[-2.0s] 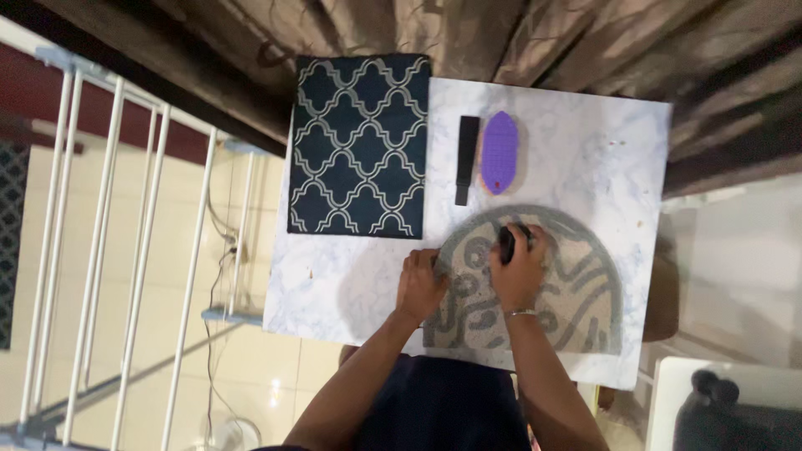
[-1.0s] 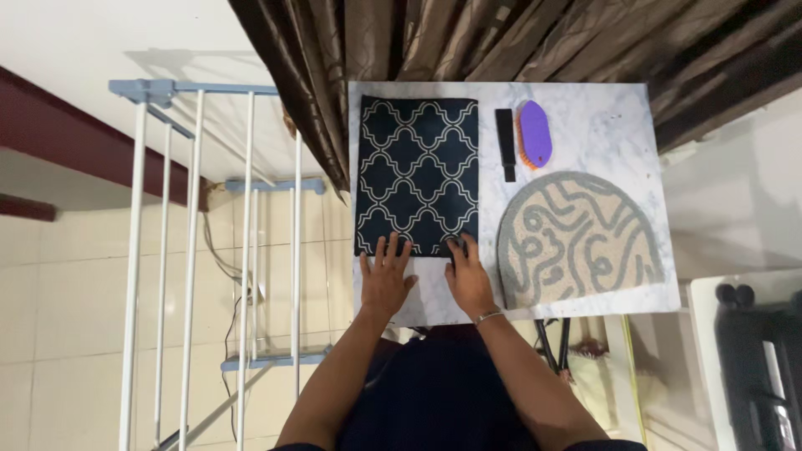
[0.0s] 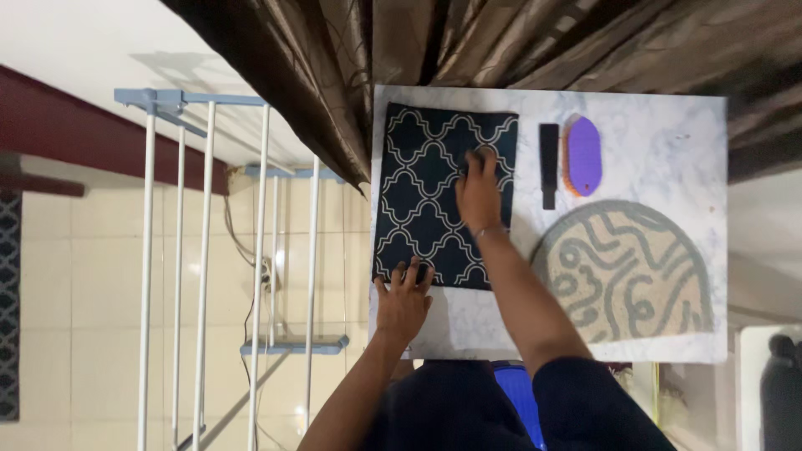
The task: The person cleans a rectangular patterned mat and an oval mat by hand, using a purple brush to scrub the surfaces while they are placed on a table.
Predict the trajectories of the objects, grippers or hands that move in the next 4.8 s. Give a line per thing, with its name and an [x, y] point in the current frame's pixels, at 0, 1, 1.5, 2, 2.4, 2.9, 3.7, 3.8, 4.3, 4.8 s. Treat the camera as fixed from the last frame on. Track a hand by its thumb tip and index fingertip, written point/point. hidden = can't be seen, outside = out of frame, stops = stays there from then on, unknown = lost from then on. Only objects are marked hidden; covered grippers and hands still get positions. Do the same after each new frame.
small black brush attachment: [474, 162] [475, 178] [473, 160] [443, 289] [441, 249] [438, 126] [418, 279] [419, 266] [414, 142] [410, 198]
left hand: [430, 300]/[430, 269] [416, 285]/[421, 279] [418, 285]/[417, 273] [398, 287]/[401, 263] [397, 293]/[400, 267] [395, 295]/[398, 269] [379, 293]/[391, 278] [380, 295]/[391, 282] [384, 289]/[389, 287] [385, 288]/[379, 258]
right hand: [463, 176]/[469, 152] [467, 191]/[472, 167] [457, 174]/[467, 147] [438, 310]/[439, 284] [431, 267]/[434, 242] [427, 140]/[435, 115] [411, 301]/[412, 274] [410, 291]/[412, 263] [402, 155]/[408, 131] [401, 220]/[402, 193]

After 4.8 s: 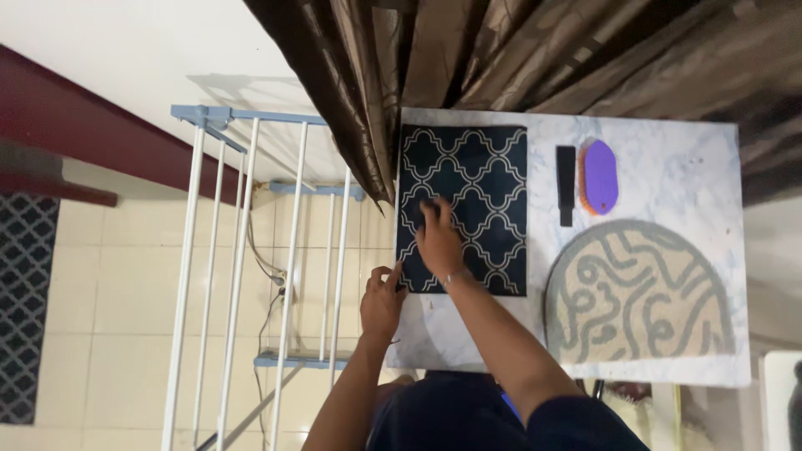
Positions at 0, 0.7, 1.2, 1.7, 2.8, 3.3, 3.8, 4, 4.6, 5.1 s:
small black brush attachment: [430, 209] [423, 247] [424, 145] [450, 256] [454, 142] [488, 273] [502, 228] [507, 167] [502, 216] [512, 323]
left hand: [404, 294]/[399, 265] [399, 293]/[400, 267] [399, 294]/[402, 272] [401, 292]/[399, 266] [422, 285]/[428, 267] [423, 284]/[451, 251] [428, 277]/[454, 256] [431, 275]/[456, 255] [444, 286]/[457, 256] [445, 289]/[457, 259]
right hand: [421, 229]/[423, 204] [416, 266]/[418, 243] [418, 159]/[424, 136] [441, 272]/[444, 248] [443, 159]/[449, 133] [479, 292]/[483, 270] [488, 245]/[498, 221] [495, 184]/[502, 161] [493, 234]/[501, 209] [499, 342]/[512, 318]

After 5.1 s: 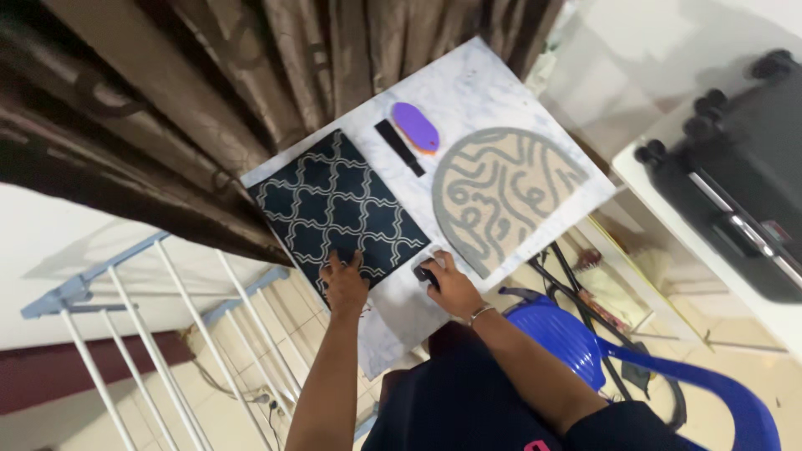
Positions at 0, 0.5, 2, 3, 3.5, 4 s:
small black brush attachment: [429, 269] [470, 209] [425, 139] [355, 237] [393, 204] [382, 229]
long black crevice nozzle: [400, 148] [400, 148] [434, 202] [383, 329] [409, 282] [404, 287]
left hand: [369, 284]/[361, 255] [391, 240]/[386, 223] [424, 173]/[427, 167] [364, 302]/[351, 263] [420, 288]/[413, 283] [418, 294]/[420, 297]
right hand: [431, 290]/[426, 265] [471, 216]/[482, 197] [431, 127]/[428, 134] [365, 265]/[355, 264] [405, 224]/[386, 227] [395, 255]/[379, 246]

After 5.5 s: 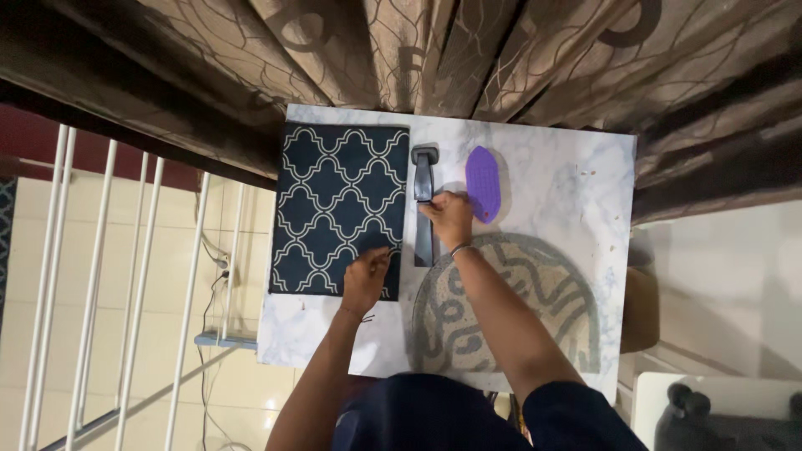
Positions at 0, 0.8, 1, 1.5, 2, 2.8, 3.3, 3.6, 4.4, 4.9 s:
beige and gray half-oval mat: [506, 307] [506, 307] [506, 307] [507, 325] [541, 313] [537, 259] [548, 224] [558, 224] stops
purple scrub brush: [482, 184] [450, 186] [458, 202] [458, 202] [458, 202] [458, 202] [458, 202] [458, 202] [460, 183] [467, 192]
small black brush attachment: [424, 173] [429, 156] [434, 170] [434, 170] [434, 170] [434, 170] [434, 170] [434, 170] [420, 155] [427, 164]
left hand: [384, 259]/[384, 249] [424, 207]/[408, 177] [395, 217]/[375, 190] [445, 250]/[441, 235] [477, 285]/[483, 254] [488, 289]/[477, 249] [493, 253]/[487, 217] [467, 239]/[473, 225] [425, 201]/[422, 174] [387, 215]/[373, 188]
right hand: [422, 206]/[431, 206] [436, 210]/[458, 177] [462, 219]/[483, 199] [536, 301]/[571, 284] [597, 292]/[612, 284] [538, 307]/[574, 287] [546, 270]/[580, 248] [522, 250]/[546, 230] [442, 211]/[461, 179] [399, 258]/[407, 222]

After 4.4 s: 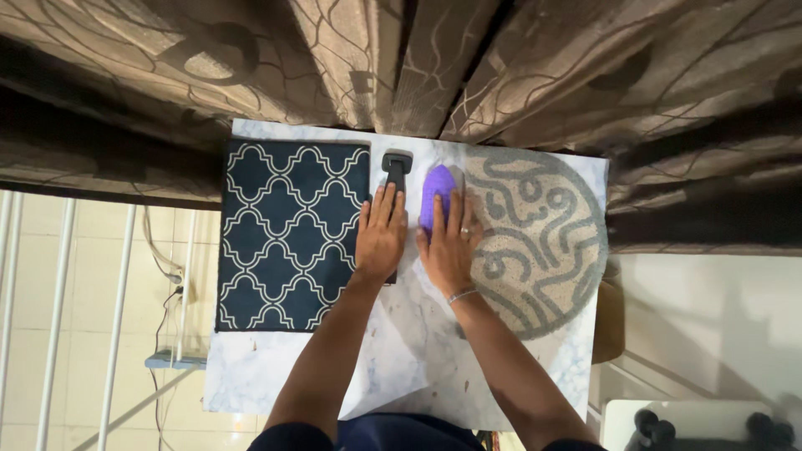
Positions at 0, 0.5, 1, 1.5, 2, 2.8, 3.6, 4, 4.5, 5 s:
dark rectangular lattice-patterned mat: [293, 234] [303, 233] [303, 221] [305, 227] [305, 227] [305, 227] [305, 227] [303, 253] [246, 393] [321, 421]
left hand: [401, 220]/[398, 192] [362, 234]/[348, 206] [364, 224]/[352, 195] [402, 233]/[395, 201] [411, 225]/[407, 198] [369, 261]/[356, 234] [304, 313]/[286, 287] [289, 345]/[286, 316] [309, 415]/[316, 387] [242, 338]/[240, 319]
right hand: [419, 231]/[439, 198] [375, 280]/[383, 242] [376, 277]/[386, 242] [421, 238]/[443, 207] [421, 235]/[441, 203] [471, 244]/[492, 219] [394, 314]/[405, 293] [368, 306]/[374, 297] [386, 372]/[391, 359] [461, 372]/[459, 362]

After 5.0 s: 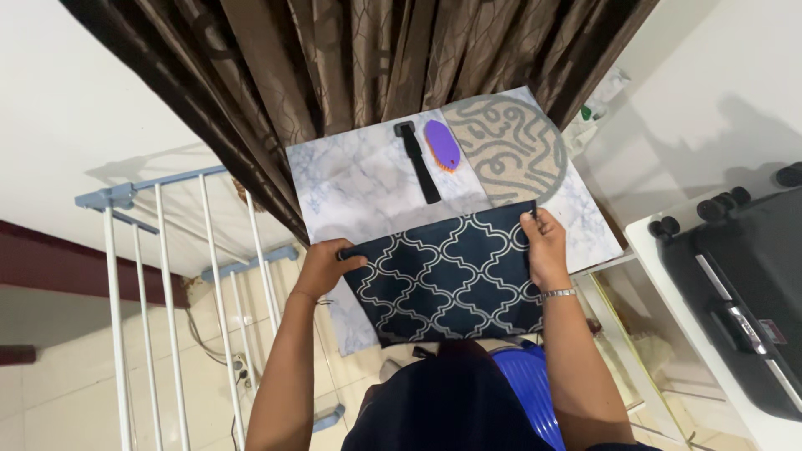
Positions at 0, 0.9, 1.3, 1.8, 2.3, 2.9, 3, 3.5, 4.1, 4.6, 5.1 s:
dark rectangular lattice-patterned mat: [447, 276] [424, 283] [420, 296] [420, 296] [425, 300] [395, 289] [385, 294] [381, 263] [371, 202] [370, 189] [366, 187]
left hand: [365, 261]/[357, 254] [405, 274]/[391, 250] [367, 283]/[344, 265] [366, 307]/[349, 287] [428, 331]/[415, 305] [358, 273]/[336, 252] [354, 263]/[334, 244] [386, 298]/[364, 280] [346, 234]/[319, 221] [341, 217]/[314, 205] [340, 213]/[312, 201]
right hand: [522, 216]/[517, 215] [422, 278]/[422, 249] [453, 262]/[468, 232] [476, 272]/[489, 242] [431, 299]/[421, 272] [447, 314]/[448, 279] [443, 335]/[441, 300] [395, 290]/[392, 259] [382, 230]/[384, 204] [376, 215]/[379, 190] [379, 213]/[382, 188]

